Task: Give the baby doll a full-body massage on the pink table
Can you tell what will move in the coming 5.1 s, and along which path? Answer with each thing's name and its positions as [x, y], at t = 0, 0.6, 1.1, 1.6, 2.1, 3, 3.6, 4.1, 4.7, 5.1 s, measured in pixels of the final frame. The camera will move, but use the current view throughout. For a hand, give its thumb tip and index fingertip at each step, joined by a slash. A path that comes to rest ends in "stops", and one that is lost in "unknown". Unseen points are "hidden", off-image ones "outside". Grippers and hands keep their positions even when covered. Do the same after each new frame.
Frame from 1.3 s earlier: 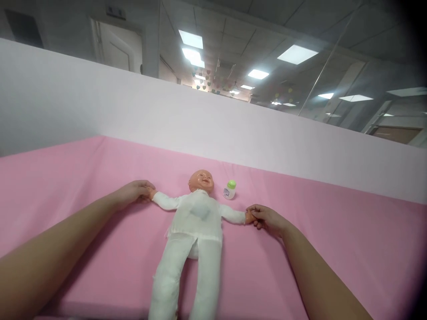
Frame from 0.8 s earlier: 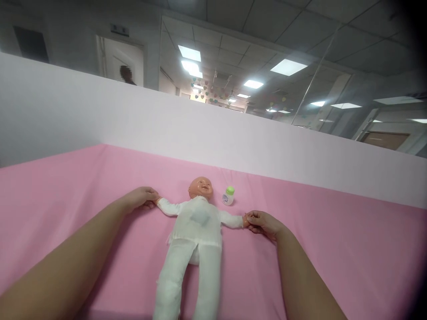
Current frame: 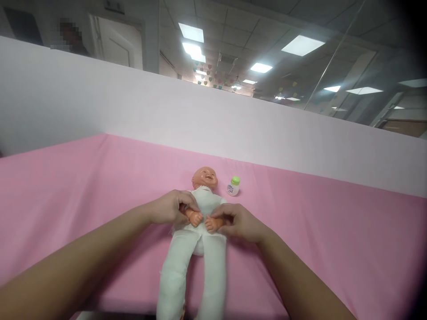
left hand: [189, 222]/[200, 216] [183, 192]/[183, 187] [171, 182]/[167, 186] [188, 219]/[199, 209] [174, 186]/[169, 190] [188, 213]/[197, 203] [170, 188]/[166, 190] [186, 214]/[193, 203] [171, 185]/[168, 183] [174, 185]/[172, 181]
right hand: [219, 232]/[212, 220] [233, 200]/[235, 192] unknown

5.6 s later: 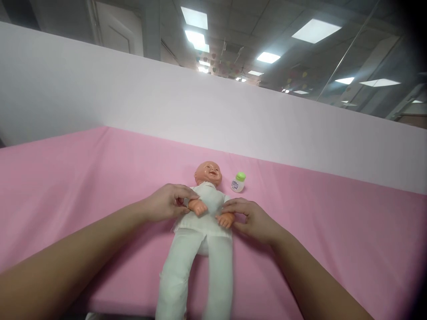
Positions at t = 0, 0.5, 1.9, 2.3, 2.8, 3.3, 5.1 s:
left hand: [190, 212]/[202, 201] [174, 179]/[170, 179] [177, 177]/[175, 178] [180, 181]/[177, 178] [189, 213]/[196, 202] [167, 175]/[162, 172] [198, 210]/[206, 193]
right hand: [233, 223]/[219, 212] [251, 191]/[251, 184] [251, 188]/[251, 181] [250, 189]/[255, 183] [227, 226]/[219, 212] [254, 190]/[254, 187] [227, 198]/[222, 187]

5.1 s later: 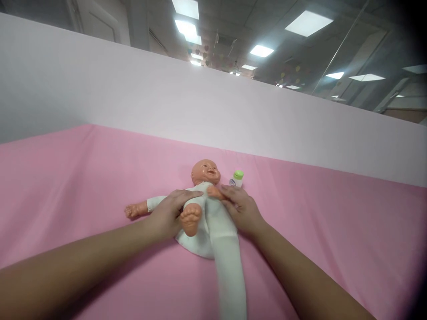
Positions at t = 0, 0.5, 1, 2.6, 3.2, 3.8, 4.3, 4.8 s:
left hand: [195, 214]/[204, 196] [197, 254]/[216, 239] [196, 229]/[214, 220] [194, 214]/[203, 202] [199, 282]/[224, 265] [188, 213]/[203, 201] [196, 258]/[219, 247] [190, 237]/[213, 232]
right hand: [226, 199]/[220, 187] [253, 183]/[255, 178] [248, 186]/[255, 182] [224, 201]/[219, 190] unknown

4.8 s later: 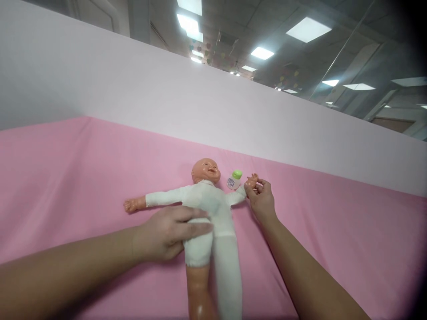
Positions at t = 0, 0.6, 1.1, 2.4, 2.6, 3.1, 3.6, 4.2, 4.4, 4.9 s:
baby doll in white clothes: [207, 219] [207, 219] [208, 218] [207, 218] [207, 218] [207, 220] [208, 218] [200, 221] stops
left hand: [191, 233]/[215, 228] [190, 223]/[210, 217] [196, 266]/[218, 263] [197, 277]/[217, 273] [191, 225]/[209, 216] [191, 213]/[204, 207] [189, 284]/[207, 280] [193, 206]/[193, 196] [191, 199]/[186, 188] [177, 183]/[169, 179]
right hand: [245, 185]/[254, 180] [235, 188]/[239, 175] [247, 188]/[255, 184] unknown

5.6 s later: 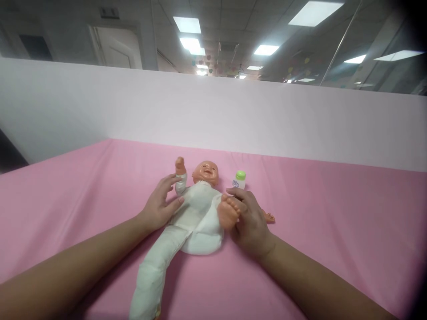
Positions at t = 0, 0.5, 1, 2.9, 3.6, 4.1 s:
left hand: [183, 197]/[183, 179] [192, 220]/[200, 190] [173, 181]/[172, 178] [185, 192]/[187, 181] [164, 174]/[166, 178] [181, 187]/[184, 176]
right hand: [228, 214]/[221, 197] [219, 220]/[207, 200] [203, 288]/[192, 268] [208, 282]/[202, 263] [202, 282]/[197, 278] [199, 303]/[200, 300]

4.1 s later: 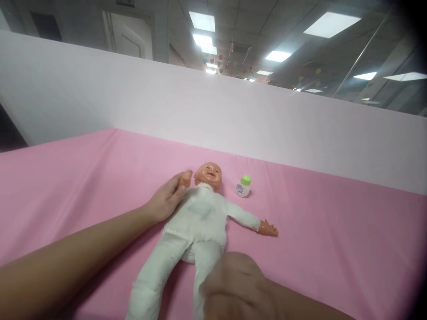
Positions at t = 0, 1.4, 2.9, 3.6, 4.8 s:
left hand: [186, 186]/[189, 174] [178, 178]/[179, 170] [193, 200]/[198, 182] [178, 177]/[178, 180] [187, 188]/[191, 177]
right hand: [203, 317]/[205, 313] [200, 319]/[188, 308] [218, 238]/[219, 212] [203, 301]/[196, 279] [214, 255]/[209, 235]

